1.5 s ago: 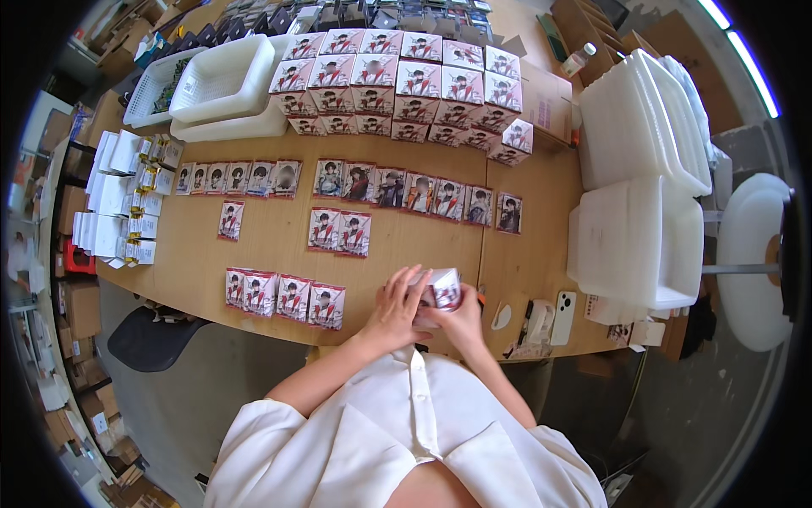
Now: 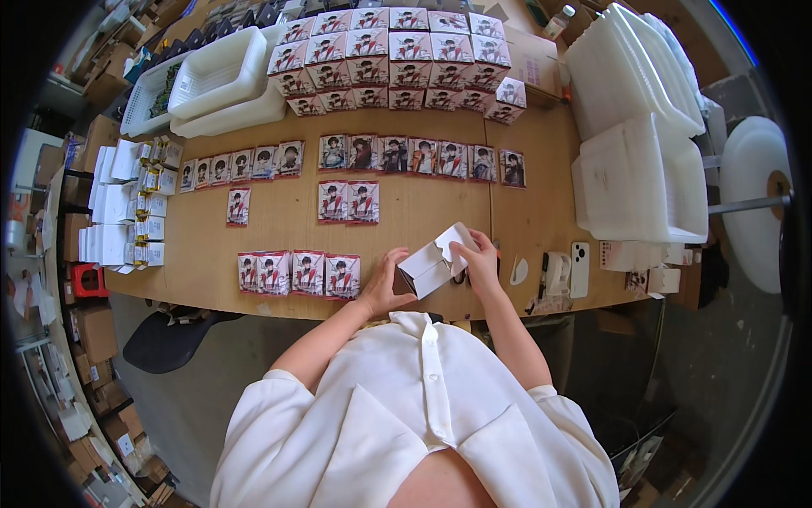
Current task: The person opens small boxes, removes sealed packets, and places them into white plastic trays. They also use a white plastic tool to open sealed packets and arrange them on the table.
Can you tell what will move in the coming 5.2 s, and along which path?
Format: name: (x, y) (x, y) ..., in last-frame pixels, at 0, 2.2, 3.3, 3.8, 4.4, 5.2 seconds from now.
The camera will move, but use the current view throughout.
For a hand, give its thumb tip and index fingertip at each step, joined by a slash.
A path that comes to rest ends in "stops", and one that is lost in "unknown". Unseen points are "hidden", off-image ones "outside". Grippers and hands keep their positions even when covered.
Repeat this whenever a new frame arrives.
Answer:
stack of red and white packets: hidden (427, 262) (357, 246) (230, 273) (224, 272) (220, 267)
left hand: (419, 296)/(405, 253) (425, 282)/(426, 237) (367, 277)/(350, 233) (233, 270)/(229, 261) (225, 272)/(210, 260) (257, 273)/(226, 262)
right hand: (453, 245)/(462, 231) (444, 270)/(440, 247) (441, 290)/(441, 249) (448, 274)/(441, 266) (450, 273)/(442, 260) (451, 271)/(444, 260)

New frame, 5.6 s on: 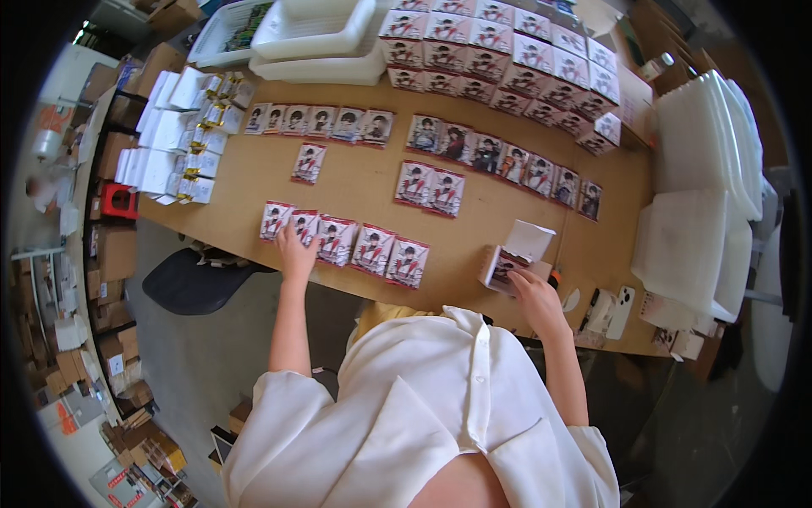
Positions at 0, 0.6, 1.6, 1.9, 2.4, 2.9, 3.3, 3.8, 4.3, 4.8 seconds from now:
small printed card box: (511, 269) (510, 267) (511, 269) (511, 270) (550, 277) (644, 351) (655, 338) stops
small printed card box: (603, 86) (603, 86) (603, 86) (603, 86) (603, 86) (603, 86) (603, 86) (603, 86) (597, 83) (550, 223)
left hand: (316, 238)/(292, 220) (330, 231)/(317, 215) (383, 254)/(358, 227) (384, 253)/(359, 228) (431, 248)/(424, 220) (477, 251)/(480, 226) (487, 264)/(491, 238) (455, 244)/(452, 219) (400, 240)/(386, 222) (478, 262)/(472, 245)
right hand: (521, 289)/(513, 274) (513, 279)/(511, 270) (527, 279)/(530, 270) (541, 274)/(564, 262) (573, 310)/(571, 308) (654, 370)/(653, 369) (662, 352)/(661, 352) (621, 197)/(642, 179) (593, 111)/(602, 71) (544, 240)/(571, 207)

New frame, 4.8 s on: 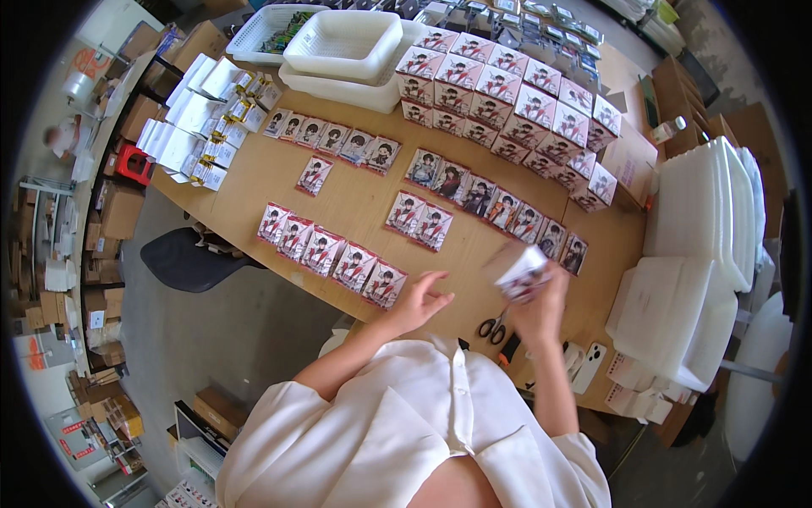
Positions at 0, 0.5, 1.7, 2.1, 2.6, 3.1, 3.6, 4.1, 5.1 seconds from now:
small printed card box: (520, 272) (453, 302) (461, 308) (468, 309) (462, 307) (456, 303) (465, 304) (471, 311) (329, 210)
stack of red and white packets: hidden hidden hidden hidden (461, 310) (454, 305) (456, 303) (465, 301) (490, 296)
left hand: (449, 296)/(447, 279) (443, 313)/(450, 288) (443, 316)/(453, 286) (451, 318)/(457, 291) (432, 290)/(435, 283) (428, 288)/(432, 279) (448, 325)/(456, 276) (450, 316)/(465, 267) (286, 232)/(318, 206)
right hand: (515, 287)/(547, 260) (452, 324)/(471, 289) (484, 296)/(511, 266) (487, 302)/(507, 295) (477, 330)/(495, 317) (455, 327)/(468, 307) (458, 321)/(468, 289) (485, 323)/(492, 305) (514, 302)/(508, 278)

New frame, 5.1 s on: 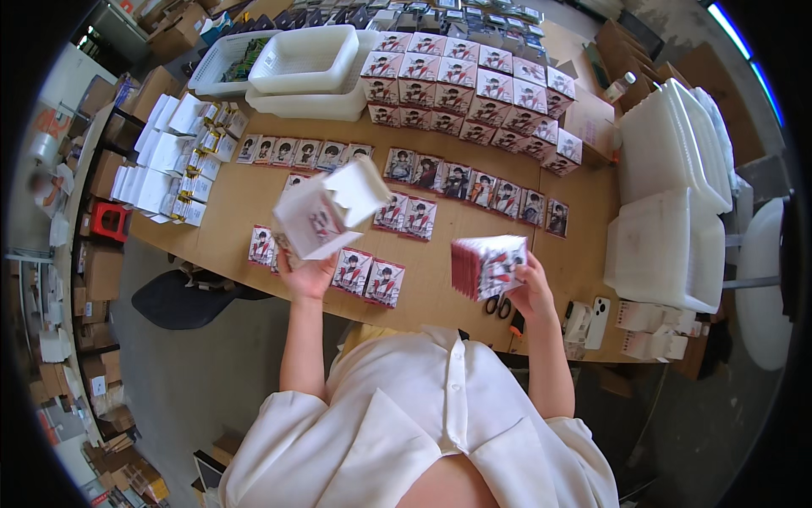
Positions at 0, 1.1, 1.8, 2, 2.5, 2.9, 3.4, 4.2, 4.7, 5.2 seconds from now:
small printed card box: (317, 218) (292, 230) (256, 232) (311, 253) (403, 269) (398, 239) (331, 209) (631, 371) (634, 346) (635, 338)
stack of red and white packets: (490, 265) (419, 288) stops
single red and white packet: (322, 224) (304, 229) (273, 221) (323, 240) (401, 243) (465, 247) (454, 299) hidden hidden (473, 296)
left hand: (279, 247)/(306, 218) (257, 258)/(286, 225) (246, 267)/(271, 228) (269, 256)/(296, 222) (382, 288)/(368, 237) (368, 267)/(356, 233) (296, 240)/(323, 214) (518, 321)/(518, 280) (473, 272)/(463, 251) (361, 224)/(369, 225)
right hand: (514, 265)/(502, 246) (422, 298)/(411, 281) (444, 311)/(452, 272) (450, 322)/(452, 282) (448, 277)/(446, 269) (483, 268)/(489, 263) (460, 294)/(464, 282) (596, 354)/(611, 356) (609, 341)/(626, 352) (564, 308)/(570, 303)

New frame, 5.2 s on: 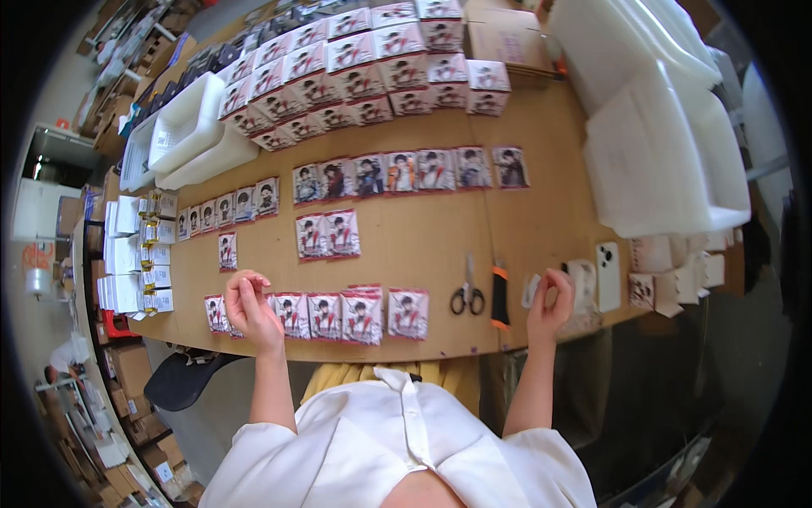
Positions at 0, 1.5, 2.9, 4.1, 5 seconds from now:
small stack of red and white packets: (407, 314) (426, 293) (311, 339) (210, 295) (201, 314)
left hand: (243, 280)/(252, 278) (308, 349)/(301, 348) (294, 360)/(285, 330) (202, 298)/(198, 297) (354, 332)/(348, 315)
right hand: (547, 281)/(551, 273) (427, 314)/(450, 293) (299, 363)/(302, 349) (398, 308)/(413, 285) (372, 310)/(401, 274)

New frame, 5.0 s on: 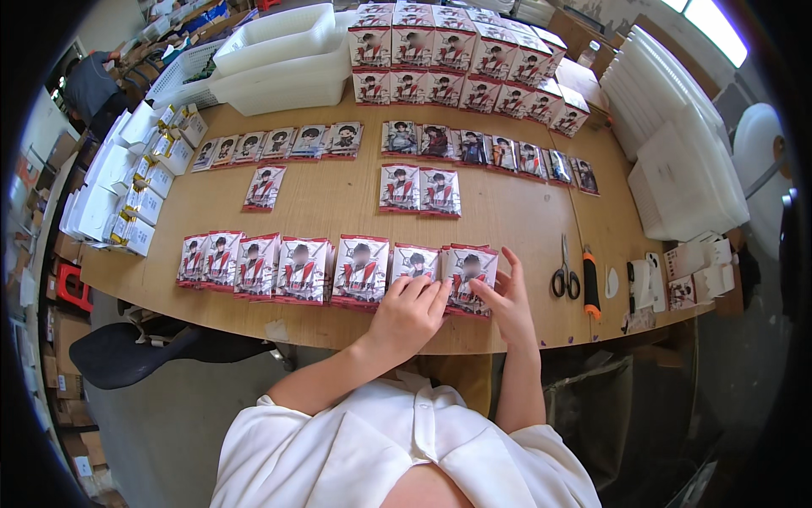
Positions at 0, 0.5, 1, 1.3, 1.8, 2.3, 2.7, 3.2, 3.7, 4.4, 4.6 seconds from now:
stack of red and white packets: (471, 279) (497, 285) (416, 283) (235, 239) (194, 246) (196, 247) (195, 248) (194, 252) (186, 250) stops
pile of red and white packets: (416, 271) (416, 271) (416, 271) (416, 271) (416, 271) (413, 275) (402, 274) (392, 273) stops
pile of red and white packets: (362, 269) (362, 269) (362, 269) (362, 269) (362, 269) (362, 269) (351, 270) (349, 269) (338, 266) stops
left hand: (436, 316)/(445, 283) (458, 322)/(442, 264) (418, 312)/(386, 248) (214, 258)/(211, 237) (178, 240)/(183, 246) (182, 243)/(180, 243) (181, 244)/(181, 246) (172, 250)/(170, 247) (375, 306)/(355, 262) (365, 315)/(352, 272) (368, 311)/(351, 270)
right hand: (473, 282)/(502, 247) (490, 293)/(541, 254) (430, 306)/(475, 234) (434, 283)/(459, 210) (452, 267)/(466, 226) (423, 281)/(448, 243) (406, 283)/(430, 243) (397, 284)/(423, 243) (398, 290)/(424, 236) (396, 316)/(411, 252) (398, 319)/(393, 275)

